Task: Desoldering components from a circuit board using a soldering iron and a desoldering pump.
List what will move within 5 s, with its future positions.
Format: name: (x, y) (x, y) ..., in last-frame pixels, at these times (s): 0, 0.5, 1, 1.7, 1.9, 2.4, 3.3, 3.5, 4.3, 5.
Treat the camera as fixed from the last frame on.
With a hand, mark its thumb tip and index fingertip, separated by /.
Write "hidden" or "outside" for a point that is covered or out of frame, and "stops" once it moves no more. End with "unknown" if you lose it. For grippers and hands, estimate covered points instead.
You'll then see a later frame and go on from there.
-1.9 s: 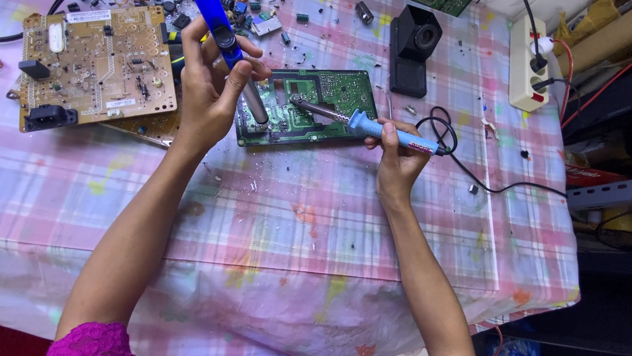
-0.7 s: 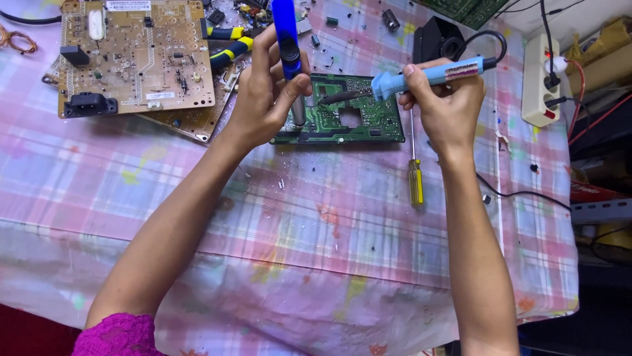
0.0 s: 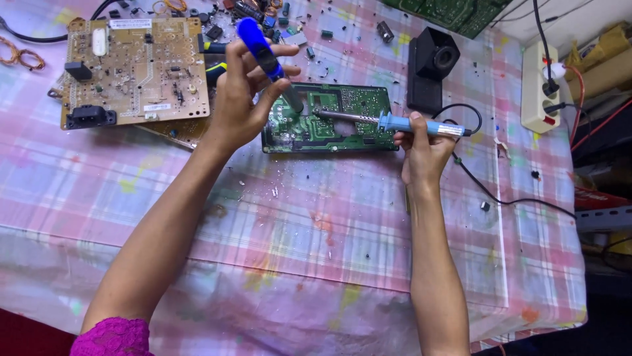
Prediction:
light blue soldering iron: (391, 122) (392, 124) (395, 126) (411, 123) (409, 126) (402, 124) (390, 126) (388, 129) (388, 130) (384, 131)
blue desoldering pump: (273, 69) (275, 68) (278, 70) (317, 47) (265, 65) (279, 70) (276, 67) (276, 68) (265, 61) (271, 64)
left hand: (290, 78)/(270, 48) (288, 73)/(268, 49) (292, 78)/(272, 52) (322, 57)/(318, 31) (285, 72)/(261, 48) (296, 82)/(279, 55) (295, 78)/(273, 44) (297, 77)/(276, 46) (287, 69)/(261, 39) (291, 73)/(271, 43)
right hand: (414, 112)/(408, 117) (417, 116)/(409, 121) (420, 117)/(413, 122) (437, 118)/(430, 124) (434, 121)/(427, 127) (428, 120)/(421, 128) (415, 122)/(411, 127) (413, 123)/(410, 130) (415, 125)/(410, 132) (405, 129)/(400, 130)

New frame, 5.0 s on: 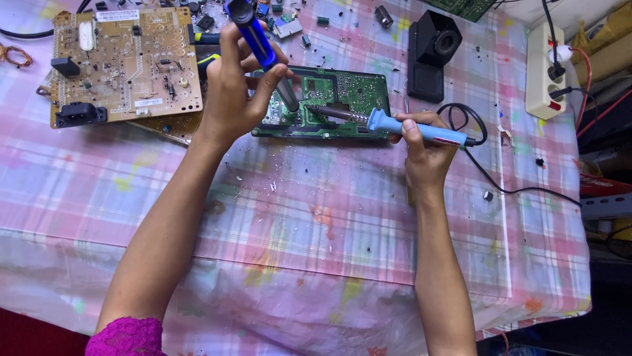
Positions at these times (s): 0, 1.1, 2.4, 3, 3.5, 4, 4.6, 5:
blue desoldering pump: (264, 54) (271, 58) (203, 48) (197, 69) (240, 56) (283, 68) (283, 68) (289, 71)
left hand: (285, 64)/(262, 32) (292, 68)/(268, 30) (221, 59)/(231, 31) (187, 49)/(175, 58) (265, 52)/(244, 21) (303, 79)/(292, 52) (302, 79)/(291, 54) (309, 85)/(297, 56)
right hand: (405, 120)/(400, 121) (412, 123)/(403, 127) (412, 116)/(404, 123) (413, 119)/(402, 129) (411, 121)/(406, 124) (411, 122)/(406, 126) (418, 123)/(412, 127) (419, 123)/(413, 129)

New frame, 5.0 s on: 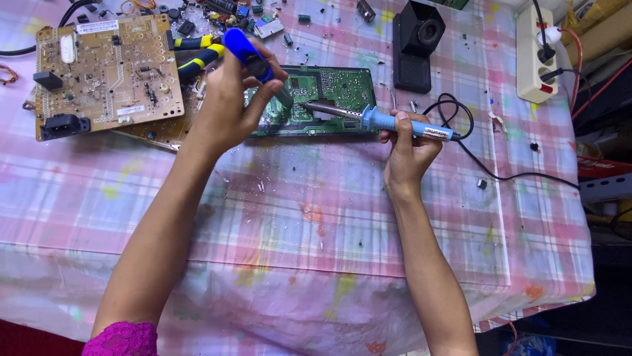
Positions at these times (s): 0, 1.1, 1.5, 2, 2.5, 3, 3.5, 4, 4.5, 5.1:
light blue soldering iron: (375, 120) (368, 120) (368, 120) (362, 129) (359, 133) (352, 137) (339, 148) (345, 144) (362, 122) (368, 100)
blue desoldering pump: (261, 69) (234, 59) (243, 62) (241, 59) (240, 57) (234, 54) stops
left hand: (282, 82)/(268, 54) (259, 64)/(240, 42) (268, 70)/(249, 45) (267, 67)/(247, 47) (263, 62)/(244, 45) (259, 58)/(239, 40) (256, 56)/(236, 36) (257, 57)/(237, 39) (256, 59)/(231, 38) (257, 59)/(233, 31)
right hand: (401, 114)/(396, 120) (393, 116)/(391, 120) (391, 116)/(390, 122) (375, 134)/(375, 128) (373, 144)/(373, 138) (365, 154)/(367, 147) (349, 169)/(348, 166) (356, 161)/(358, 156) (387, 120)/(385, 120) (398, 84)/(394, 98)

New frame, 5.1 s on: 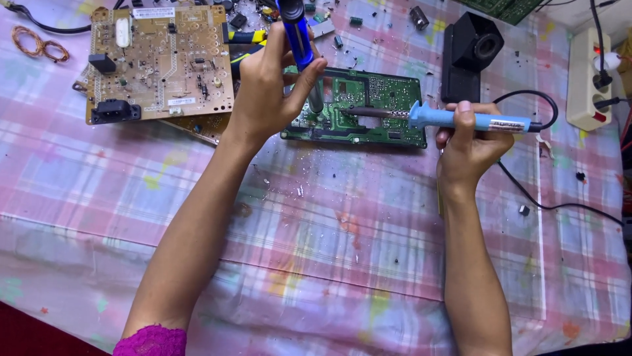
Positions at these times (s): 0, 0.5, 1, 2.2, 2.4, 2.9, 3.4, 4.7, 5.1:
light blue soldering iron: (427, 116) (423, 115) (422, 116) (388, 71) (389, 70) (387, 65) (383, 63) (503, 106) (544, 106)
blue desoldering pump: (303, 53) (304, 56) (303, 57) (298, 52) (298, 53) (299, 52) (296, 53) (311, 70) (327, 121)
left hand: (325, 64)/(306, 34) (327, 65)/(307, 35) (325, 66)/(307, 38) (321, 65)/(300, 31) (321, 63)/(299, 29) (322, 59)/(299, 31) (318, 59)/(298, 29) (324, 78)/(319, 62) (307, 135)/(327, 117)
right hand: (464, 103)/(456, 116) (459, 103)/(451, 118) (459, 103)/(450, 118) (387, 42)/(397, 54) (392, 54)/(398, 56) (378, 47)/(389, 51) (372, 46)/(380, 46) (533, 111)/(523, 115) (558, 121)/(561, 117)

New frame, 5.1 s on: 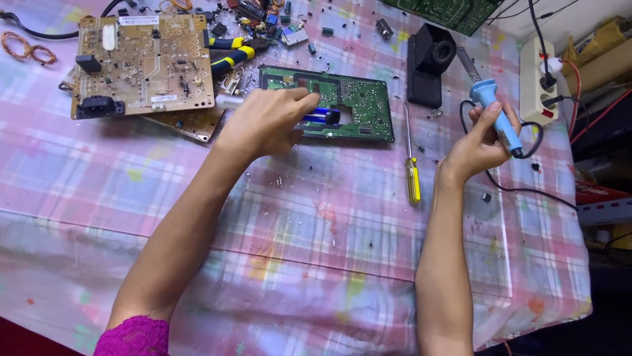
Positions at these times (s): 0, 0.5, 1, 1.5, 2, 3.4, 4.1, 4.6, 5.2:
light blue soldering iron: (486, 95) (464, 83) (455, 80) stops
blue desoldering pump: (301, 115) (282, 111) (297, 90) (292, 83) (294, 117) (288, 111) stops
small green circuit board: (331, 104) (327, 103) (352, 85) (352, 82) (340, 98) (334, 99) stops
yellow-handled screwdriver: (411, 159) (411, 159) (411, 159) (411, 159) (411, 159) (346, 117) (353, 113) (350, 117) (356, 109)
left hand: (284, 128)/(301, 110) (264, 137)/(278, 108) (293, 93)/(294, 82) (290, 87)/(288, 76) (280, 130)/(299, 110) (278, 126)/(288, 111) (279, 126)/(288, 113) (283, 129)/(289, 110) (287, 132)/(288, 107)
right hand: (499, 108)/(502, 105) (471, 90)/(481, 87) (458, 93)/(470, 86) (456, 94)/(467, 87) (430, 111)/(438, 107) (362, 139)/(347, 122) (369, 130)/(355, 122) (367, 139)/(351, 124) (375, 132)/(357, 113)

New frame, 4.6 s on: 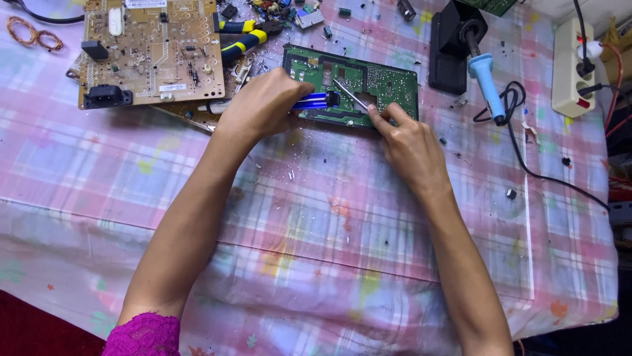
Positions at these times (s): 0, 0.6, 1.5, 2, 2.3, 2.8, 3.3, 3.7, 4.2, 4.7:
blue desoldering pump: (302, 101) (301, 100) (300, 76) (297, 66) (297, 66) (306, 80) (308, 94) (309, 93) (286, 42) (293, 55)
small green circuit board: (351, 87) (351, 85) (369, 76) (384, 71) (384, 71) (360, 73) (358, 81) (359, 81) (365, 82) (365, 82)
yellow-handled screwdriver: (369, 109) (376, 101) (420, 97) (390, 130) (346, 118) (407, 124) (414, 119) (415, 118) (422, 149) (434, 158)
left hand: (297, 121)/(304, 100) (300, 124)/(302, 98) (300, 82)/(303, 61) (315, 58)/(302, 50) (318, 58)/(304, 50) (297, 80)/(298, 69) (294, 89)/(300, 84) (294, 94)/(303, 83) (301, 42)/(297, 30) (307, 53)/(299, 31)
right hand: (386, 132)/(369, 116) (395, 125)/(376, 104) (429, 116)/(425, 86) (395, 144)/(387, 122) (350, 128)/(346, 117) (413, 136)/(405, 119) (421, 130)/(413, 110) (420, 129)/(415, 107) (429, 156)/(420, 142) (466, 98)/(462, 111)

